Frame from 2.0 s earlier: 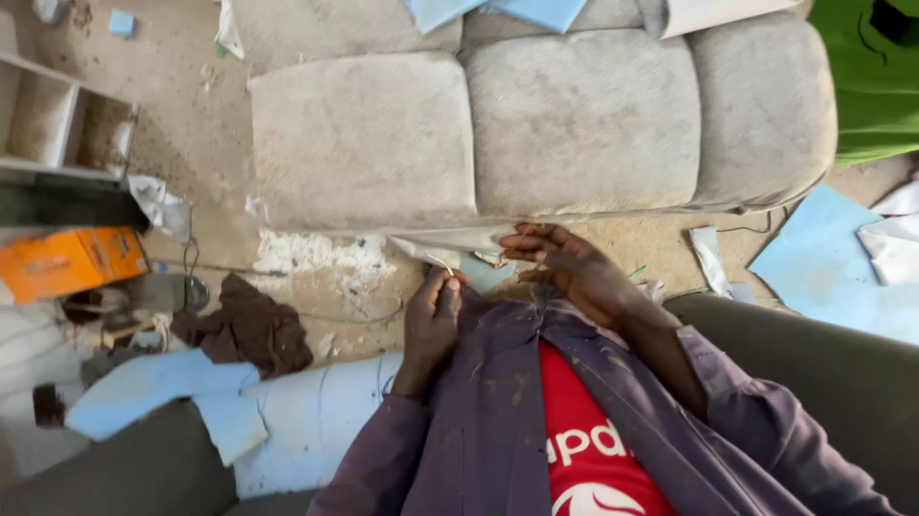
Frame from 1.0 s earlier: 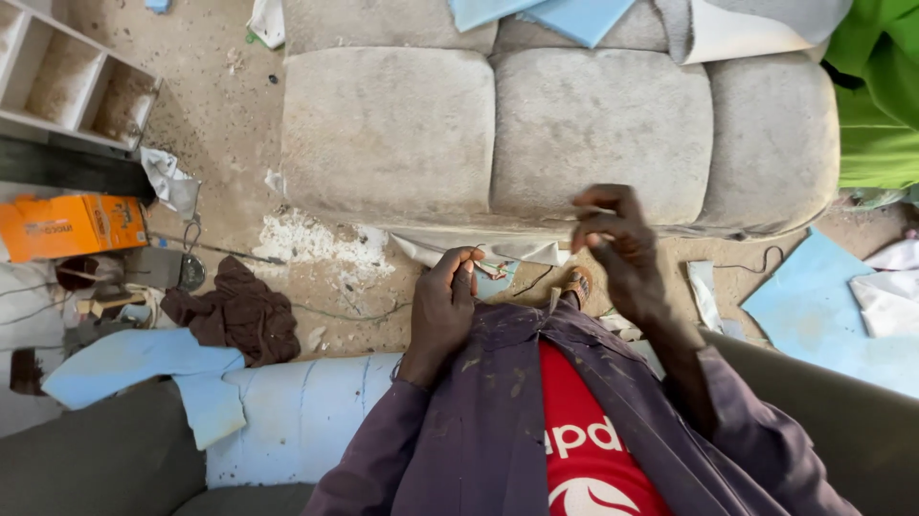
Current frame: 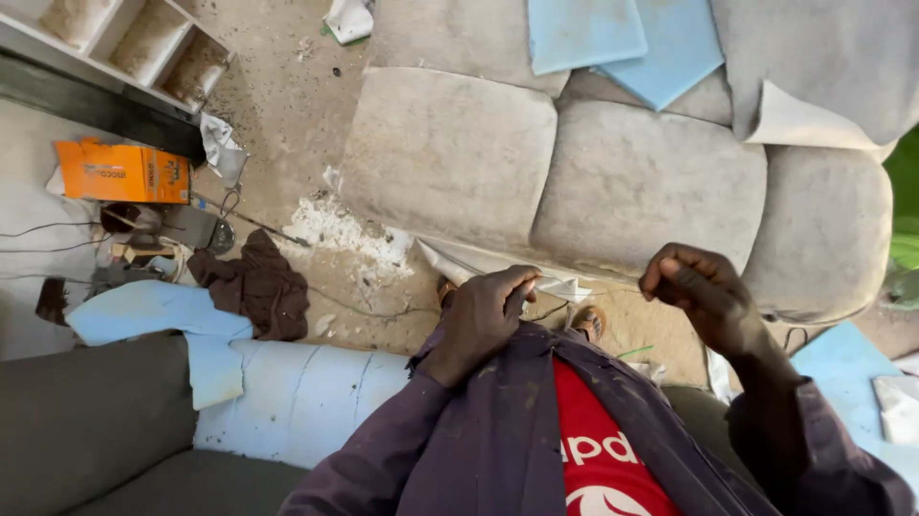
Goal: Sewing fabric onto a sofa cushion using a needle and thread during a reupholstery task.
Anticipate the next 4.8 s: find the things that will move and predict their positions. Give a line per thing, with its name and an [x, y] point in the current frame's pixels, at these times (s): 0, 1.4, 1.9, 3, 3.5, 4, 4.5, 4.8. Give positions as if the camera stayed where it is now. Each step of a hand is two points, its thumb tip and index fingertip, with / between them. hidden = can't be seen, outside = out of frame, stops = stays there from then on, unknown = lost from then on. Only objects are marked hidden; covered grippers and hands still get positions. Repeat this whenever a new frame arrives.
curved metal needle: [544, 277] [550, 258] [558, 256] [559, 258] [572, 259] [561, 258] [564, 261] [556, 255]
yellow sewing thread: [596, 294] [552, 302] [564, 283] [579, 283] [592, 303] [580, 290] [589, 308] [572, 305]
left hand: [528, 285]/[541, 278] [532, 263]/[546, 263] [546, 267]/[555, 260] [547, 268]/[555, 266] [553, 268]/[562, 265] [550, 259]/[564, 257] [548, 266]/[562, 264] [542, 261]/[556, 256]
right hand: [666, 266]/[647, 288] [553, 319]/[547, 345] [539, 328]/[536, 352] [537, 335]/[534, 355] [562, 327]/[556, 351] [547, 331]/[541, 351] [563, 329]/[558, 350] [566, 330]/[560, 353]

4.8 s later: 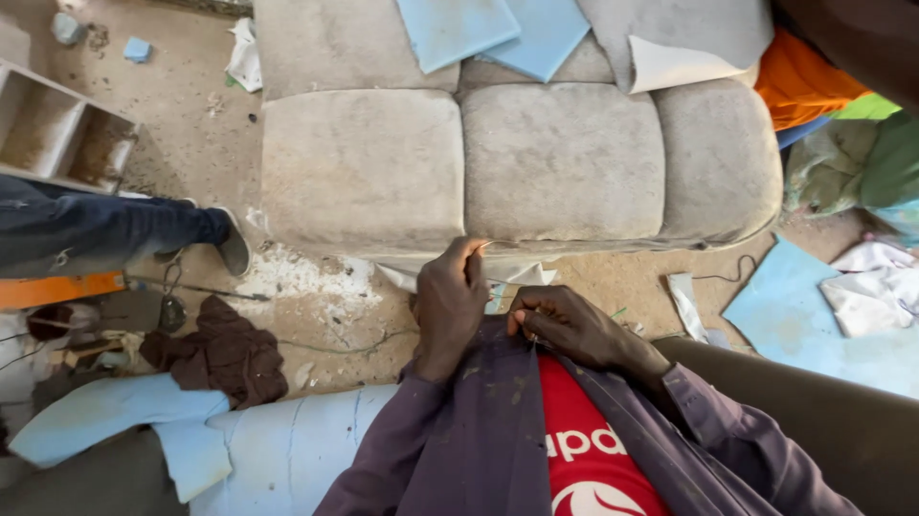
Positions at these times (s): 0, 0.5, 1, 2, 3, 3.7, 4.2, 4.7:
curved metal needle: [488, 244] [488, 242] [490, 247] [503, 247] [515, 244] [523, 244] [531, 243] hidden
left hand: [476, 253]/[488, 245] [473, 248]/[487, 246] [482, 254]/[494, 247] [493, 247]/[507, 241] [515, 243]/[521, 248] [509, 243]/[509, 247] [511, 253]/[520, 244] [579, 252]/[577, 253]
right hand: [513, 312]/[514, 335] [513, 309]/[517, 334] [509, 314]/[513, 337] [494, 315]/[492, 334] [569, 210]/[560, 187] [539, 257]/[561, 266] [526, 259]/[544, 276] [581, 275]/[596, 294]

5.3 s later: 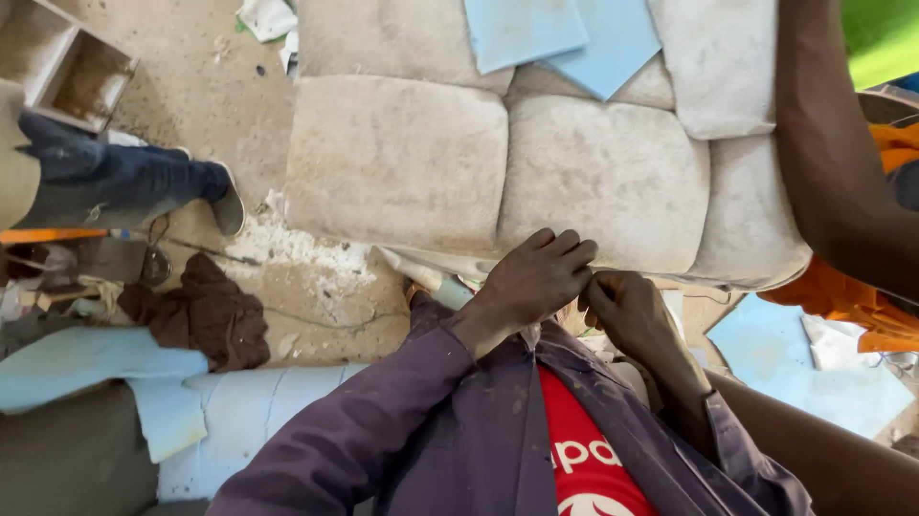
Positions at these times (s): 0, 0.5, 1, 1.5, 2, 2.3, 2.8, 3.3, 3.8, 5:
curved metal needle: hidden [646, 294] [526, 289] [366, 330] [412, 260] [420, 246] [450, 237] stops
yellow sewing thread: hidden hidden [525, 275] [475, 340] [531, 316] [594, 246] stops
left hand: [587, 275]/[581, 277] [621, 294]/[646, 288] [498, 292]/[514, 296] [368, 325]/[385, 325] [430, 280]/[438, 278] [440, 270]/[452, 267] [470, 265]/[484, 261] stops
right hand: [584, 287]/[584, 317] [644, 300]/[657, 337] [532, 302]/[517, 283] [578, 281]/[554, 281] [633, 285]/[614, 282] [571, 305]/[576, 290] [507, 332]/[499, 307] [507, 324]/[499, 309] [520, 329]/[517, 323] [529, 307]/[524, 298]

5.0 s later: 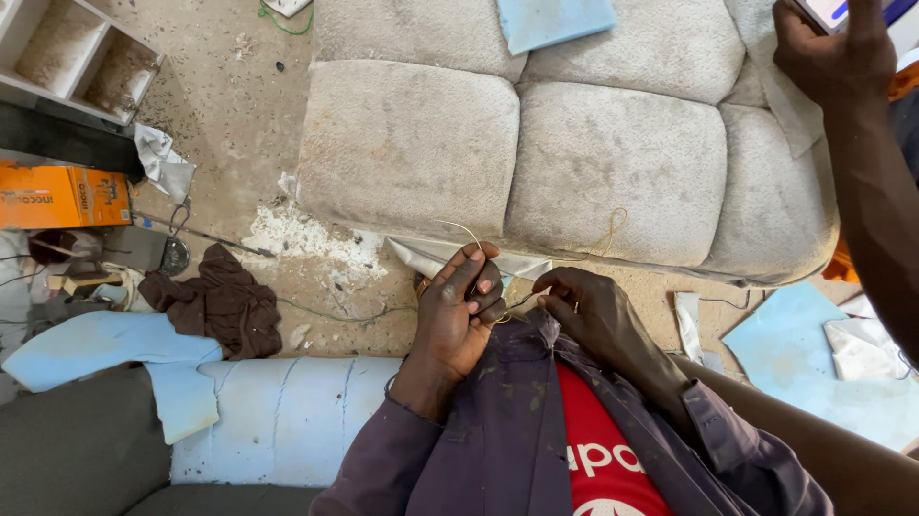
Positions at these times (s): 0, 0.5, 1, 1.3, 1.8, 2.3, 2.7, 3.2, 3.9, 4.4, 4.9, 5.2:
curved metal needle: [464, 228] [464, 224] [466, 223] [469, 224] [358, 205] [519, 258] [537, 246] [544, 250] [528, 248] stops
yellow sewing thread: [606, 236] [609, 235] [607, 234] [608, 235] [498, 286] [542, 301] [538, 304] [543, 290] [544, 271] [545, 277] stops
left hand: [481, 256]/[497, 252] [479, 253]/[498, 249] [483, 252]/[500, 248] [485, 254]/[504, 250] [390, 218]/[404, 216] [505, 263]/[522, 264] [509, 265]/[513, 262] [516, 272]/[519, 274] [519, 255]/[528, 252] [537, 254]/[542, 257] [517, 263]/[529, 260] [527, 254]/[537, 253]
right hand: [540, 296]/[535, 287] [533, 307]/[525, 283] [524, 318]/[523, 307] [503, 325]/[508, 320] [576, 337]/[578, 314] [589, 275]/[570, 272] [570, 241]/[550, 254] [561, 267]/[561, 269] [558, 273]/[559, 273] [552, 270]/[553, 275] [554, 276]/[554, 278] [558, 276]/[557, 277]

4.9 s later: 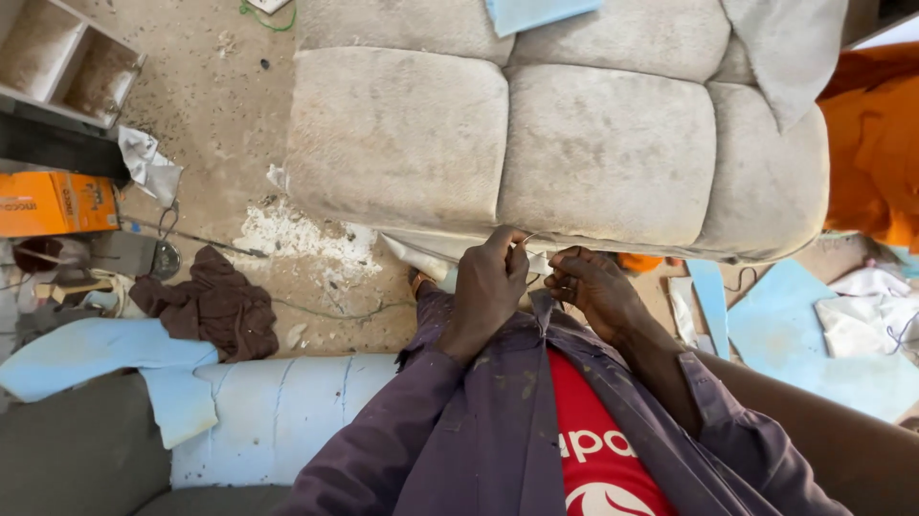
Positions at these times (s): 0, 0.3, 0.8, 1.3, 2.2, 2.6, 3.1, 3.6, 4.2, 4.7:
curved metal needle: [526, 238] [531, 236] [531, 236] hidden hidden hidden [438, 274] [377, 273] [237, 271] [158, 318]
yellow sewing thread: [543, 262] [546, 268] [546, 269] hidden hidden hidden [504, 284] [527, 291] [443, 280] [384, 299]
left hand: [516, 248]/[528, 244] [526, 238]/[537, 237] [525, 254]/[532, 238] [555, 249]/[557, 244] [537, 252]/[537, 234] [629, 288]/[640, 286] [447, 291]/[459, 298] [475, 267]/[485, 268] [278, 274]/[279, 257] [206, 312]/[192, 301]
right hand: [554, 261]/[554, 263] [557, 261]/[556, 262] [555, 269]/[550, 265] [635, 235]/[631, 229] [575, 238]/[592, 253] [628, 314]/[637, 332] [559, 283]/[543, 253] [574, 272]/[559, 271] [560, 250]/[546, 253] [563, 247]/[550, 254]

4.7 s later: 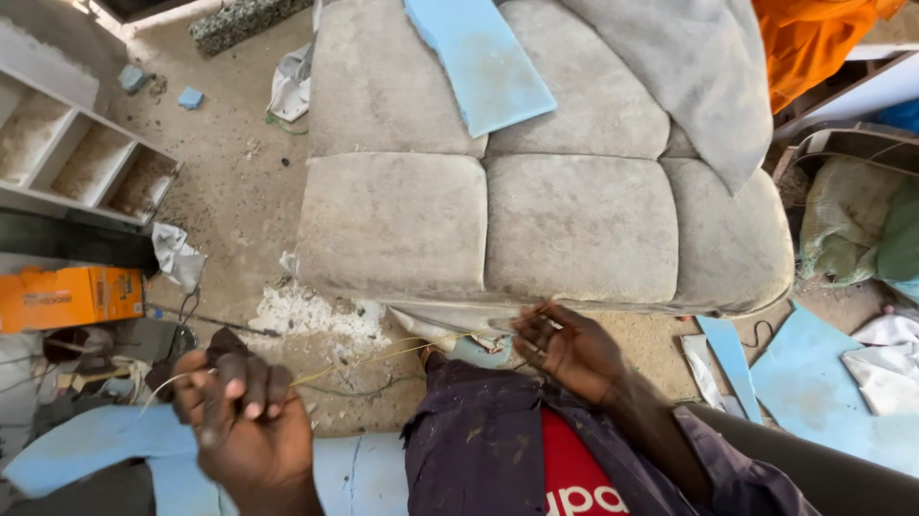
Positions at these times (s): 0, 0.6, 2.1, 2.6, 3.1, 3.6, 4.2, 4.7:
curved metal needle: [169, 381] [540, 298] [526, 294] [538, 304] [513, 308] [554, 300] [554, 288] hidden
yellow sewing thread: [376, 358] [539, 330] [542, 329] [547, 348] hidden hidden hidden hidden
left hand: [211, 375]/[200, 364] [521, 311]/[526, 299] [512, 303]/[527, 297] [536, 310]/[546, 304] [510, 321]/[516, 315] [551, 315]/[554, 314] [528, 301]/[534, 295] [577, 314]/[569, 310]
right hand: [549, 303]/[537, 310] [556, 321]/[542, 324] [554, 328]/[555, 330] [541, 321]/[541, 323] [589, 336]/[586, 324] [608, 291]/[604, 289] [568, 303]/[580, 312] [568, 330]/[590, 344]

